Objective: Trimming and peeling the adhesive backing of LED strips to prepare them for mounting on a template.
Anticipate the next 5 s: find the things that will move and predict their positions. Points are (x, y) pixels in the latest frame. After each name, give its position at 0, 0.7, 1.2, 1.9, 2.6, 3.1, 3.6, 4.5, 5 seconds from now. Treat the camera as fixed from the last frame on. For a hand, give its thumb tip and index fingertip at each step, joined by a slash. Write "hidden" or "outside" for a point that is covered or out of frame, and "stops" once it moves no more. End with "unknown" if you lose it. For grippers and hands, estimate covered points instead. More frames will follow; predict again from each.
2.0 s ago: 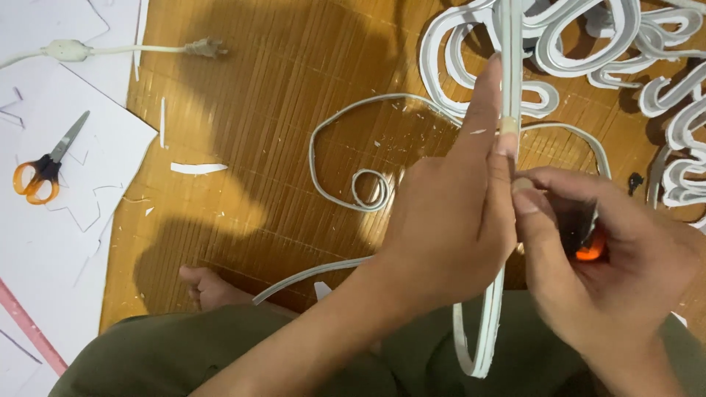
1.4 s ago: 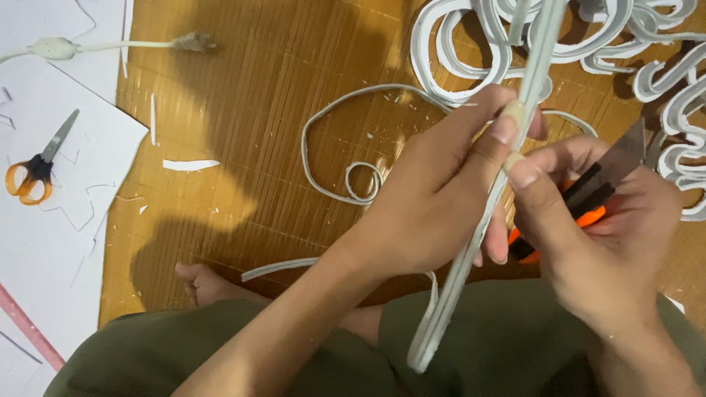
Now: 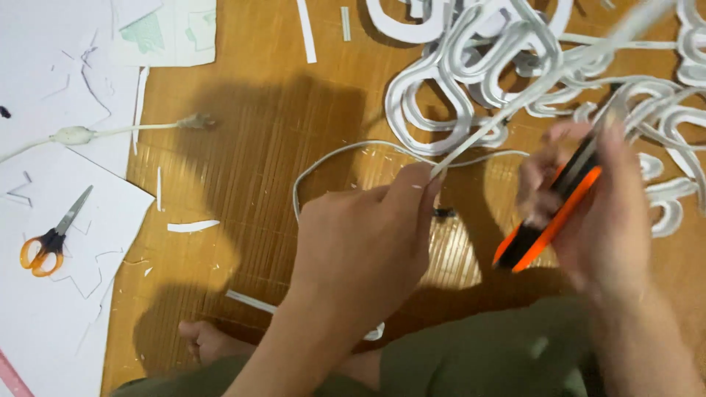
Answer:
long white LED strip: (496, 119) (428, 176) (420, 269) (468, 257) (459, 249) (449, 244) (451, 252) (443, 247) (445, 249)
orange and black utility knife: (560, 198) (504, 277) (482, 296) (468, 318) (467, 304) (466, 306) (461, 305) stops
left hand: (427, 187)/(416, 185) (420, 206)/(387, 173) (389, 300)/(404, 270) (405, 313)/(415, 289) (410, 298)/(417, 283) (409, 294)/(414, 276) (411, 298)/(415, 278) (405, 291)/(410, 268) (407, 291)/(411, 267)
right hand: (617, 126)/(555, 138) (473, 261)/(487, 235) (492, 281)/(467, 304) (468, 328)/(455, 339) (469, 308)/(467, 331) (466, 309)/(463, 334) (464, 308)/(453, 323) (460, 305)/(456, 334) (460, 304)/(458, 339)

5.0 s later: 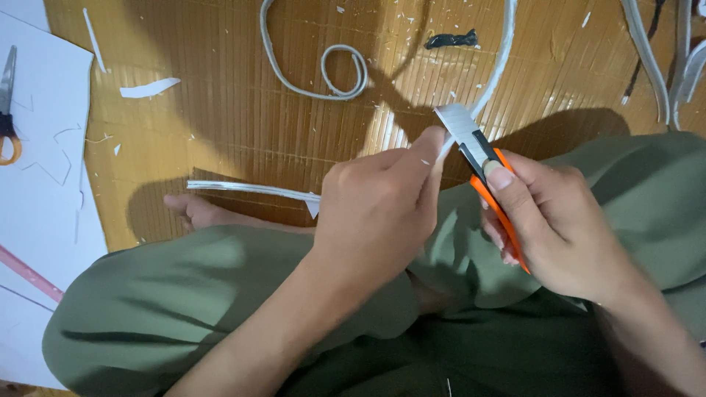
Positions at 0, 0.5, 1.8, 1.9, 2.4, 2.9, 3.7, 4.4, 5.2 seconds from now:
long white LED strip: (485, 97) (485, 94) (485, 87) (489, 69) (547, 121) (555, 109) (490, 97) (475, 110) (439, 92)
orange and black utility knife: (488, 176) (486, 176) (483, 180) (509, 178) (620, 116) (637, 108) (468, 162) (450, 167) (432, 169)
left hand: (427, 161)/(434, 128) (426, 164)/(437, 130) (436, 163)/(444, 131) (427, 161)/(432, 132) (464, 167)/(467, 140) (450, 158)/(476, 122) (410, 139)/(414, 117) (391, 157)/(406, 99) (382, 154)/(387, 142)
right hand: (493, 175)/(485, 216) (492, 176)/(486, 218) (490, 177)/(482, 224) (516, 167)/(493, 194) (646, 56)/(597, 67) (663, 50)/(638, 66) (477, 191)/(484, 149) (449, 199)/(456, 135) (438, 194)/(437, 143)

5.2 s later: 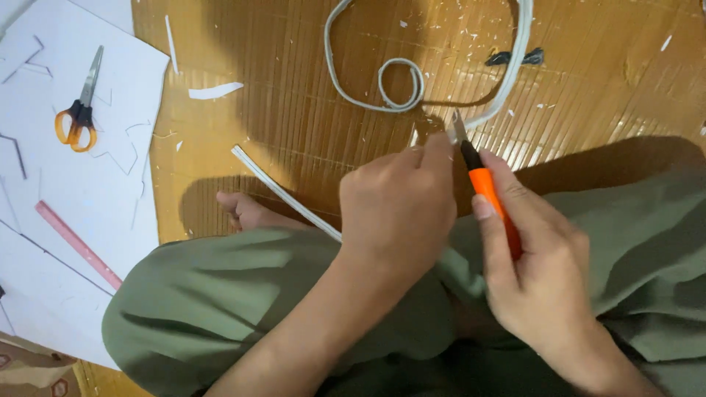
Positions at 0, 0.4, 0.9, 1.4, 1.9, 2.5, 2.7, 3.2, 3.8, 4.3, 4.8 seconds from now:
long white LED strip: (494, 108) (487, 108) (478, 111) (487, 114) (495, 117) (485, 112) (488, 109) (497, 105) (494, 95) (655, 55) outside
orange and black utility knife: (482, 185) (469, 181) (459, 180) (465, 170) (473, 166) (463, 166) (469, 157) (459, 162) (468, 140) outside outside
left hand: (430, 168)/(436, 157) (420, 165)/(422, 156) (415, 165)/(417, 161) (413, 162)/(411, 162) (426, 167)/(420, 168) (414, 155)/(412, 158) (417, 155)/(417, 150) (412, 153)/(409, 145) (404, 165)/(418, 132) (585, 134)/(600, 106) (575, 20)/outside
right hand: (486, 211)/(489, 159) (477, 209)/(475, 156) (465, 205)/(460, 155) (468, 197)/(470, 150) (479, 190)/(470, 148) (473, 192)/(467, 149) (484, 181)/(463, 163) (467, 176)/(462, 218) (477, 159)/(471, 199) outside unknown

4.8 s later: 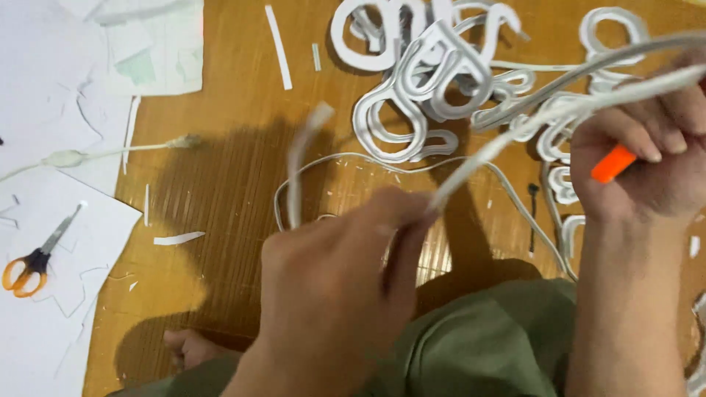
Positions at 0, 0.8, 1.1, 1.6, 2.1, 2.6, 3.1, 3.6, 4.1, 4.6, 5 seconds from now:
long white LED strip: (507, 138) (461, 192) (463, 168) (482, 185) (476, 162) (455, 151) (451, 145) (412, 120) (409, 127) (419, 131) (424, 125)
orange and black utility knife: (620, 158) (529, 189) (520, 206) (500, 206) (485, 201) (462, 213) (455, 217) (492, 210) (460, 207) (453, 205) (453, 205)
left hand: (416, 217)/(418, 209) (437, 227)/(421, 200) (423, 210)/(427, 198) (433, 230)/(444, 194) (425, 218)/(422, 183) (418, 217)/(407, 156) (396, 198)/(396, 150) (379, 169)/(376, 158) (377, 175)/(374, 162) (391, 188)/(391, 164) (381, 180)/(386, 177)
right hand: outside (547, 196)/(503, 195) (553, 198)/(510, 210) (517, 208)/(487, 220) (512, 195)/(493, 228) (492, 193)/(465, 227) (481, 192)/(458, 229) (524, 207)/(477, 189) (473, 212)/(482, 189) (469, 209)/(478, 178) (455, 217)/(467, 178)

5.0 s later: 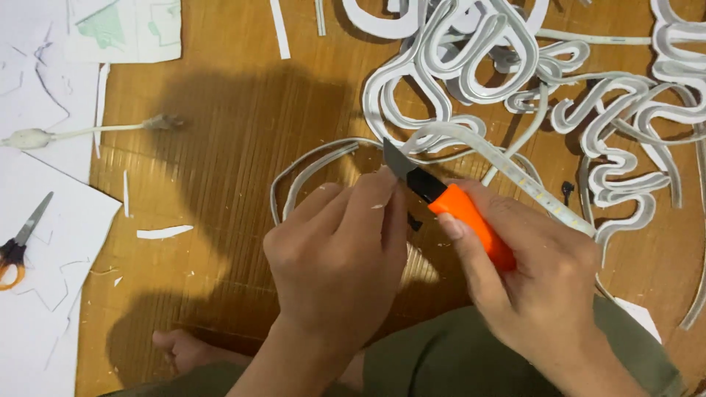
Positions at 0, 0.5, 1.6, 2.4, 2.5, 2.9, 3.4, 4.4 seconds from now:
long white LED strip: (428, 130) (417, 149) (389, 136) (411, 149) (426, 150) (435, 121) (531, 184) (525, 186)
orange and black utility knife: (458, 210) (463, 193) (453, 211) (505, 155) (525, 152) (450, 225) (399, 223) (399, 223)
left hand: (383, 185)/(390, 182) (391, 208)/(393, 194) (375, 201)/(376, 184) (390, 195)/(387, 194) (399, 198)/(399, 186) (394, 168)/(391, 160) (491, 232)/(489, 219) (502, 246)/(495, 241)
right hand: (455, 224)/(466, 185) (468, 203)/(477, 181) (460, 220)/(469, 193) (512, 166)/(511, 164) (526, 168)/(504, 174) (443, 242)/(460, 241) (585, 161)/(547, 154) (555, 164)/(534, 147)

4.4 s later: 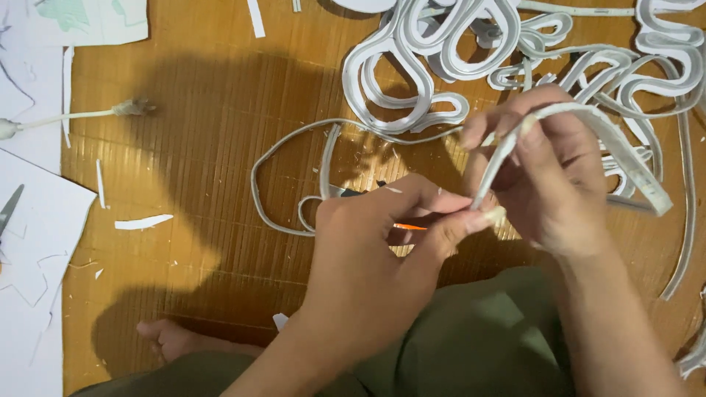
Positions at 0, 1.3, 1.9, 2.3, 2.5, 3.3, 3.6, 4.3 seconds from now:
long white LED strip: (499, 158) (473, 175) (489, 171) (473, 165) (473, 167) (525, 192) (526, 193) (511, 194)
left hand: (473, 222)/(467, 217) (466, 221)/(456, 213) (472, 217)/(469, 205) (455, 204)/(451, 189) (457, 209)/(462, 192) (484, 228)/(485, 206) (487, 230)/(483, 212) (480, 227)/(474, 224)
right hand: (530, 133)/(510, 117) (491, 125)/(489, 129) (523, 128)/(519, 126) (498, 131)/(500, 128) (499, 128)/(504, 125) (593, 123)/(538, 171) (620, 129)/(542, 173) (585, 138)/(523, 178)

